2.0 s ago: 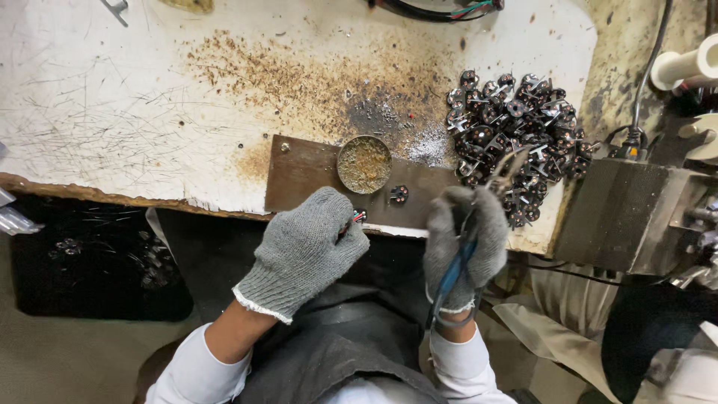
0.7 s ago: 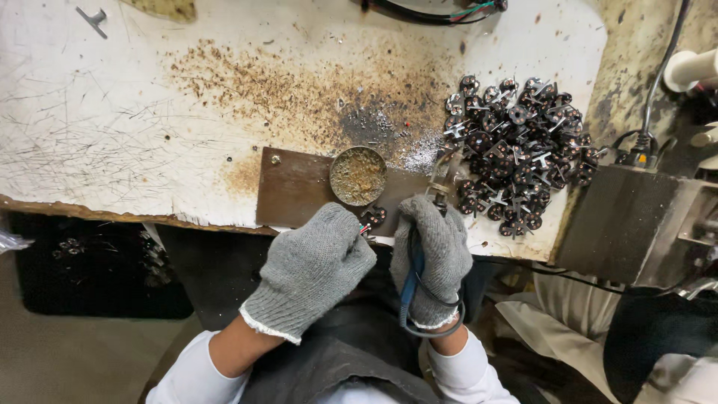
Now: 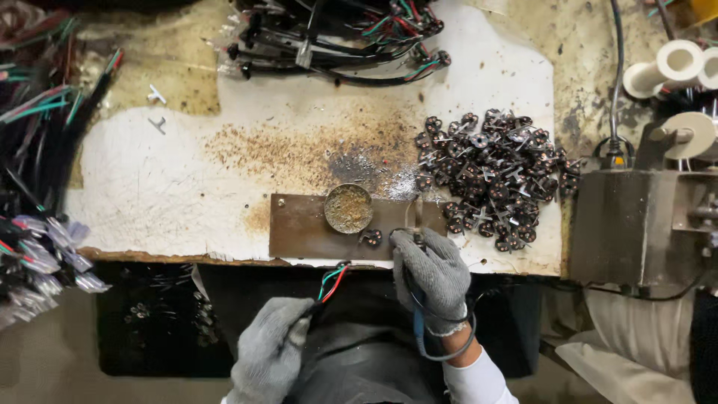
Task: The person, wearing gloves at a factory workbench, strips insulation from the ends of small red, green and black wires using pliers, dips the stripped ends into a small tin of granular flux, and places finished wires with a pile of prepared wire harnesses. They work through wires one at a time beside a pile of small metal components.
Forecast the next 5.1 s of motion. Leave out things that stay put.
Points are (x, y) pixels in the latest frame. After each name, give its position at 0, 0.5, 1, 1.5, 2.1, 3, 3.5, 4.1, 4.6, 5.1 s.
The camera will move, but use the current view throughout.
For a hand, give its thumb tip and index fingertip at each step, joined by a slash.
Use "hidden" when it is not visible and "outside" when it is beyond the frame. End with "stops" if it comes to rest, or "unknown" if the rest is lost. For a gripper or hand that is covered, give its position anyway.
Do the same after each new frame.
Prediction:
blue-handled soldering iron: (414, 269) (424, 263) (487, 288) (469, 275) (448, 271) (413, 304) (432, 294) (427, 288) (428, 259) (394, 263)
black cable with colored wires: hidden hidden hidden hidden (310, 309) (365, 297) (373, 294) (370, 320) (340, 234) (336, 266)
right hand: (397, 251)/(398, 240) (405, 238)/(406, 231) (461, 256)/(458, 250) (441, 253)/(446, 240) (422, 275)/(442, 250) (379, 300)/(394, 273) (388, 305)/(417, 262) (388, 305)/(412, 258) (398, 249)/(418, 230) (372, 249)/(379, 231)

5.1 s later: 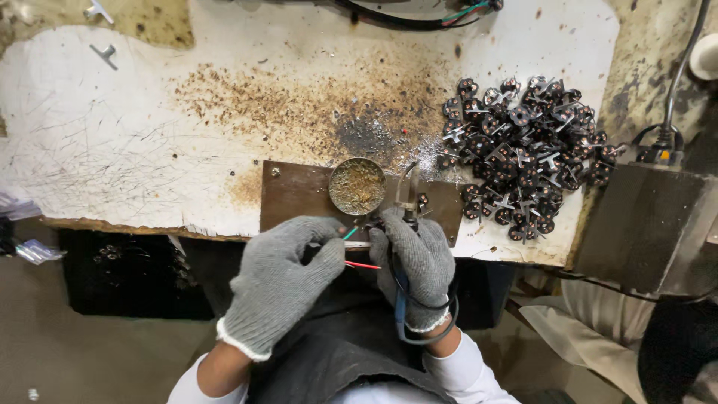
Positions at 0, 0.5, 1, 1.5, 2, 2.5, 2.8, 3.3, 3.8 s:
blue-handled soldering iron: (402, 249) (451, 282) (426, 301) (426, 303) (441, 292) (427, 298) (434, 292) (453, 281) (494, 266)
black cable with colored wires: (337, 249) (346, 248) stops
left hand: (339, 242)/(334, 226) (358, 250)/(351, 237) (362, 250)/(352, 238) (364, 250)/(351, 242) (363, 252)/(350, 241) (363, 257)/(350, 248) (362, 250)/(352, 240) (364, 252)/(349, 243) (364, 250)/(348, 247)
right hand: (376, 230)/(388, 213) (414, 264)/(419, 249) (399, 299)/(406, 267) (398, 303)/(404, 269) (414, 282)/(415, 261) (404, 291)/(409, 268) (409, 297)/(410, 260) (420, 270)/(417, 255) (473, 258)/(488, 256)

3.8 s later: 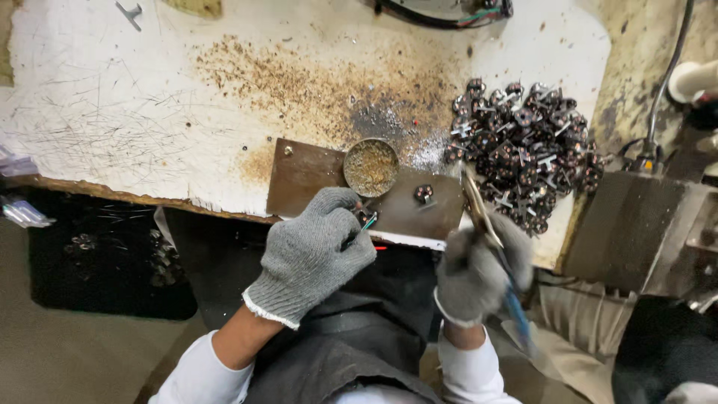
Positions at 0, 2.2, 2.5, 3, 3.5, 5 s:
blue-handled soldering iron: (498, 251) (457, 235) (497, 246) (434, 294) (437, 283) (402, 257)
black cable with colored wires: (355, 236) hidden (391, 308) (364, 271) (377, 278) (354, 239)
small round black connector: (366, 214) hidden (410, 283) (371, 243) (376, 255) (375, 231)
right hand: (479, 243)/(492, 242) (451, 237)/(468, 210) (472, 236)/(481, 213) (402, 283)/(439, 264) (388, 287)/(428, 263) (373, 243)/(386, 229)

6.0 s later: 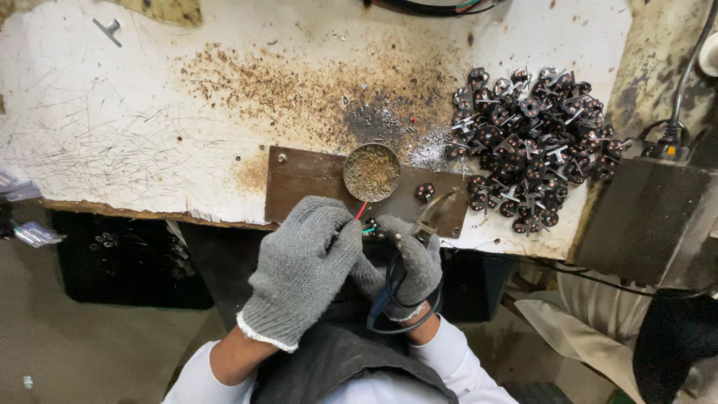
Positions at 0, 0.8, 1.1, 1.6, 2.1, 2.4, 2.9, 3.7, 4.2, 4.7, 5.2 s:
blue-handled soldering iron: (406, 254) (405, 254) (410, 253) (440, 282) (438, 282) (441, 276) (445, 285) (438, 277) (428, 288) (549, 290) (445, 236)
black cable with colored wires: (349, 226) (348, 238) (347, 239) (347, 242) (351, 242) (352, 240) (353, 240) (354, 236) (347, 238) (351, 238) (355, 238)
small round black connector: (372, 228) (362, 219) (360, 222) (359, 219) (361, 221) stops
left hand: (355, 229)/(345, 221) (363, 243)/(352, 230) (362, 241)/(350, 229) (362, 241)/(353, 226) (366, 239)/(354, 228) (366, 240)/(355, 227) (366, 243)/(354, 229) (368, 238)/(354, 226) (367, 238)/(348, 229) (367, 237)/(350, 229) (363, 233)/(352, 229)
right hand: (355, 248)/(385, 233) (374, 230)/(382, 222) (387, 238)/(404, 222) (404, 268)/(409, 257) (405, 277)/(408, 254) (410, 271)/(410, 249) (413, 277)/(418, 256) (408, 271)/(408, 252) (399, 276)/(404, 252) (511, 248)/(508, 216) (428, 211)/(442, 194)

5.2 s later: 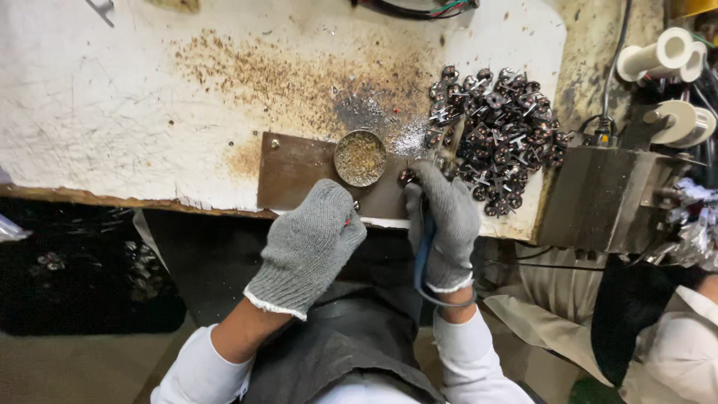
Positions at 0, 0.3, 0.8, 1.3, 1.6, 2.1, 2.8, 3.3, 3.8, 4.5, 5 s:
blue-handled soldering iron: (431, 213) (458, 187) (420, 208) (398, 230) (408, 238) (410, 232) (471, 245) (431, 224) (412, 280) (423, 243) (420, 245)
black cable with colored wires: (346, 222) (319, 220) (321, 222) (314, 220) (268, 266) outside hidden hidden hidden hidden hidden
black cable with colored wires: hidden hidden hidden hidden hidden hidden hidden hidden (368, 271) (365, 245) (365, 248)
small round black connector: (355, 205) (328, 202) (331, 203) (325, 203) (312, 220) outside hidden hidden hidden hidden hidden
small round black connector: (407, 177) (365, 195) stops
left hand: (353, 218)/(342, 214) (329, 215)/(318, 210) (331, 215)/(318, 212) (325, 215)/(308, 213) (265, 265)/(258, 236) outside outside outside (350, 258)/(354, 245) (361, 256)/(362, 250) (362, 257)/(357, 248)
right hand: (413, 193)/(427, 174) (425, 170)/(439, 148) (410, 199)/(417, 185) (396, 209)/(394, 192) (391, 206)/(401, 197) (402, 203)/(415, 193) (457, 219)/(475, 209) (413, 206)/(419, 187) (400, 245)/(422, 227) (381, 251)/(412, 213) (374, 250)/(406, 208)

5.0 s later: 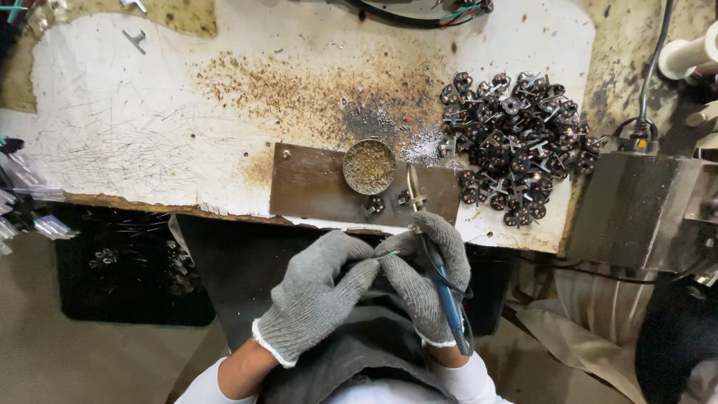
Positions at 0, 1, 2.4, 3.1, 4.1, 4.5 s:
blue-handled soldering iron: (433, 256) (431, 245) (428, 282) (428, 282) (426, 276) (456, 244)
black cable with colored wires: (376, 257) (341, 237) (344, 235) stops
small round black connector: (374, 205) (364, 214) stops
left hand: (371, 267)/(366, 257) (354, 228)/(348, 219) stops
right hand: (387, 259)/(419, 217) (401, 237)/(419, 219) (398, 275)/(403, 256) (404, 275)/(409, 255) (398, 268)/(402, 250) (430, 248)/(421, 236)

